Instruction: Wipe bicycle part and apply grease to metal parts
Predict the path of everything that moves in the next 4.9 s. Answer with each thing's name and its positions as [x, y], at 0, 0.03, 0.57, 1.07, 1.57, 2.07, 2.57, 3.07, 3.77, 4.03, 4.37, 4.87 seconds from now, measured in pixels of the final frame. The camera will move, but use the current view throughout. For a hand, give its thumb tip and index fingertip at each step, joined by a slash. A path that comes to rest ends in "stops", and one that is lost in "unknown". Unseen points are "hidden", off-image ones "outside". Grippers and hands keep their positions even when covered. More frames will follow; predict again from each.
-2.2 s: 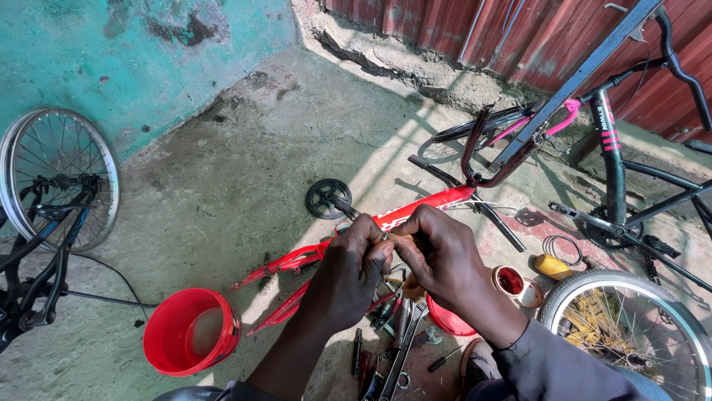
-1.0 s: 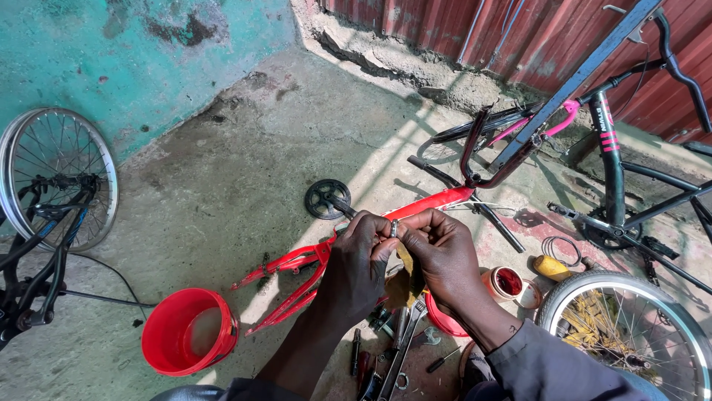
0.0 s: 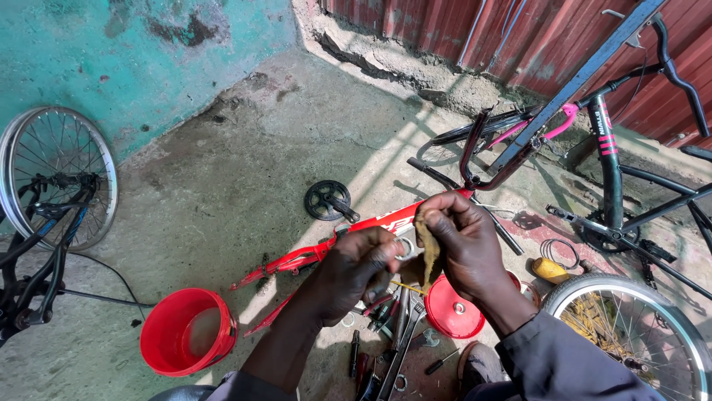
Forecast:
dirty yellow rag: [428, 251] [426, 261] [400, 306] [407, 271] [408, 300] [414, 276] [407, 280] [409, 285] [377, 289] [393, 290] [410, 256] [398, 270]
small metal bearing ring: [403, 248] [400, 244] [383, 224] [390, 225] [395, 231] [378, 255] [374, 263] [371, 257] [358, 248] [353, 244] [356, 244] hidden
left hand: [396, 244]/[400, 257] [393, 240]/[396, 251] [384, 236]/[386, 231] [385, 233]/[395, 228] [387, 237]/[393, 256] [375, 237]/[375, 259] [399, 250]/[401, 259] [397, 247]/[399, 256] [378, 226]/[370, 242] [395, 254]/[384, 244] [381, 252]/[383, 250] [371, 225]/[375, 220]
right hand: [424, 215]/[423, 211] [428, 213]/[425, 210] [424, 214]/[414, 213] [403, 234]/[404, 225] [399, 233]/[404, 232] [416, 223]/[416, 214] [412, 230]/[415, 212] [414, 233]/[414, 220] [388, 261]/[377, 261] [413, 217]/[399, 243] [438, 206]/[422, 226] [423, 227]/[406, 219]

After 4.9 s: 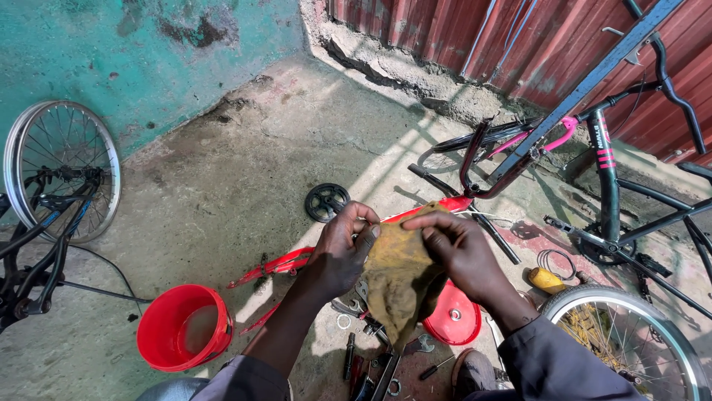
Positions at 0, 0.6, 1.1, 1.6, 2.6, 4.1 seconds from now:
dirty yellow rag: [398, 273] [373, 271] [403, 265] [389, 263] [403, 251] [379, 272]
left hand: [374, 228]/[377, 223] [381, 253]/[381, 257] [382, 259]/[384, 247] [373, 252]/[376, 226] [375, 229]/[371, 246] [366, 215]/[368, 236]
right hand: [424, 232]/[407, 223] [398, 263]/[400, 268] [410, 228]/[402, 233] [398, 244]/[392, 236] [423, 223]/[413, 213] [386, 258]/[389, 245]

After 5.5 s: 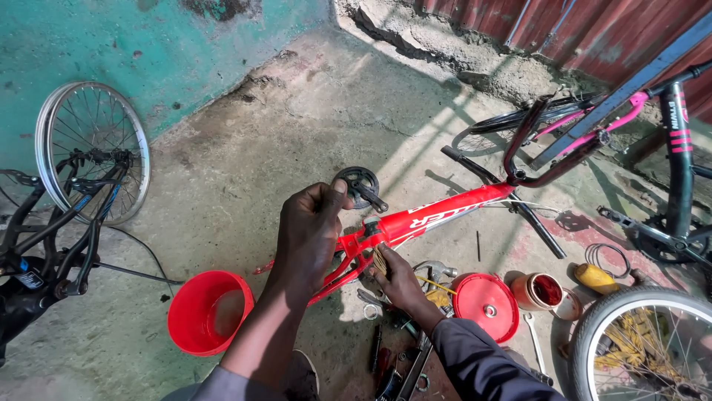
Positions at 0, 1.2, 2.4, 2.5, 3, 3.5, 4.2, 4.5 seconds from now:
dirty yellow rag: [379, 265] [362, 279] [365, 277] [367, 284] [360, 288] [375, 284] [374, 283] [366, 286]
left hand: [341, 183]/[354, 211] [381, 198]/[384, 227] [367, 191]/[373, 217] [367, 188]/[374, 215] [349, 186]/[358, 212] [359, 188]/[366, 214] [359, 190]/[365, 216] [353, 190]/[360, 215]
right hand: [371, 272]/[378, 246] [378, 234]/[381, 246] [359, 265]/[369, 260] [371, 266]/[380, 264] [367, 263]/[374, 264] [381, 262]/[377, 257] [380, 259]/[377, 251] [363, 262]/[376, 260]

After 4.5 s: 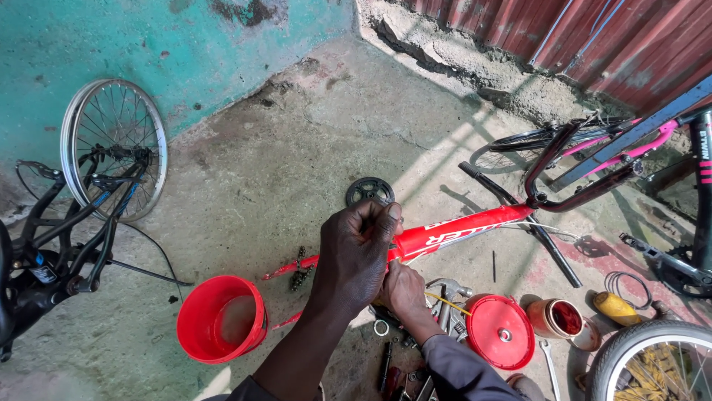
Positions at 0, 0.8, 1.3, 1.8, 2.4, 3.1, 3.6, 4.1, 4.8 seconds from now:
dirty yellow rag: [380, 301] [383, 283] [384, 297] [379, 313] [389, 317] [426, 364] [482, 333] [462, 334] hidden
small metal bearing ring: hidden hidden hidden hidden hidden [400, 283] [430, 294] hidden hidden
left hand: [393, 207]/[397, 233] [400, 211]/[403, 241] [402, 211]/[396, 241] [396, 209]/[379, 244] [362, 216]/[366, 241] [403, 242]/[428, 261] [436, 285]/[443, 278] [461, 281]/[459, 287] [458, 291]/[461, 292]
right hand: [379, 275]/[392, 274] [423, 250]/[396, 246] [391, 253]/[395, 262] [380, 276]/[390, 279] [416, 294]/[409, 277] [432, 323]/[430, 328] [500, 339]/[497, 329] [492, 321]/[499, 317] [553, 330]/[558, 293]

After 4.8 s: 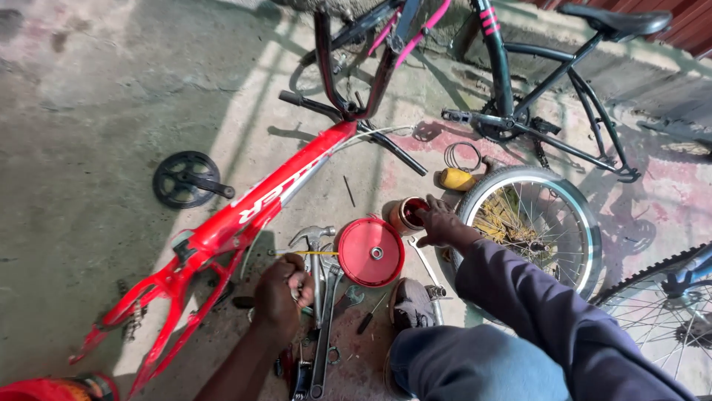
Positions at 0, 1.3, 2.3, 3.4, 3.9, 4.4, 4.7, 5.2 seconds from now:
silver threaded bearing cup: [376, 253] [376, 253] [365, 259] [224, 296] [194, 317] [173, 320] [154, 323] [145, 304]
left hand: [295, 270]/[297, 271] [382, 265]/[381, 249] [373, 271]/[371, 249] [172, 307]/[233, 281] [144, 340]/[189, 287] [106, 351]/[167, 288] [79, 365]/[142, 292] [97, 352]/[118, 274]
right hand: [417, 247]/[413, 209] [416, 245]/[422, 213] [450, 234]/[425, 207] [302, 349]/[189, 351] outside [239, 364]/[132, 373] [222, 375]/[141, 344] [228, 378]/[151, 350]

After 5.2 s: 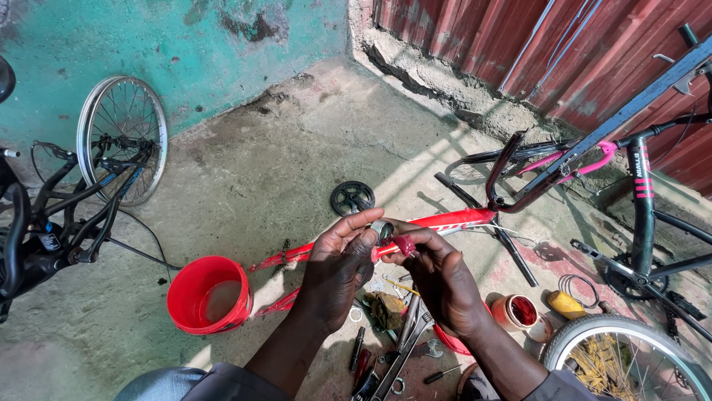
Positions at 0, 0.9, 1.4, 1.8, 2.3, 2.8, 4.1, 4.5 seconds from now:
silver threaded bearing cup: [380, 232] [388, 228] [390, 230] [386, 224] [394, 238] [387, 228] [397, 234] [403, 244]
left hand: [373, 235]/[382, 211] [378, 221]/[395, 220] [385, 228]/[400, 218] [377, 226]/[393, 210] [387, 225]/[400, 232] [379, 225]/[395, 215] [387, 228]/[409, 224] [393, 236]/[414, 234]
right hand: [455, 255]/[398, 244] [391, 243]/[403, 214] [397, 264]/[397, 235] [406, 264]/[396, 251] [399, 250]/[410, 214] [391, 255]/[393, 231] [396, 260]/[423, 187] [393, 261]/[409, 197]

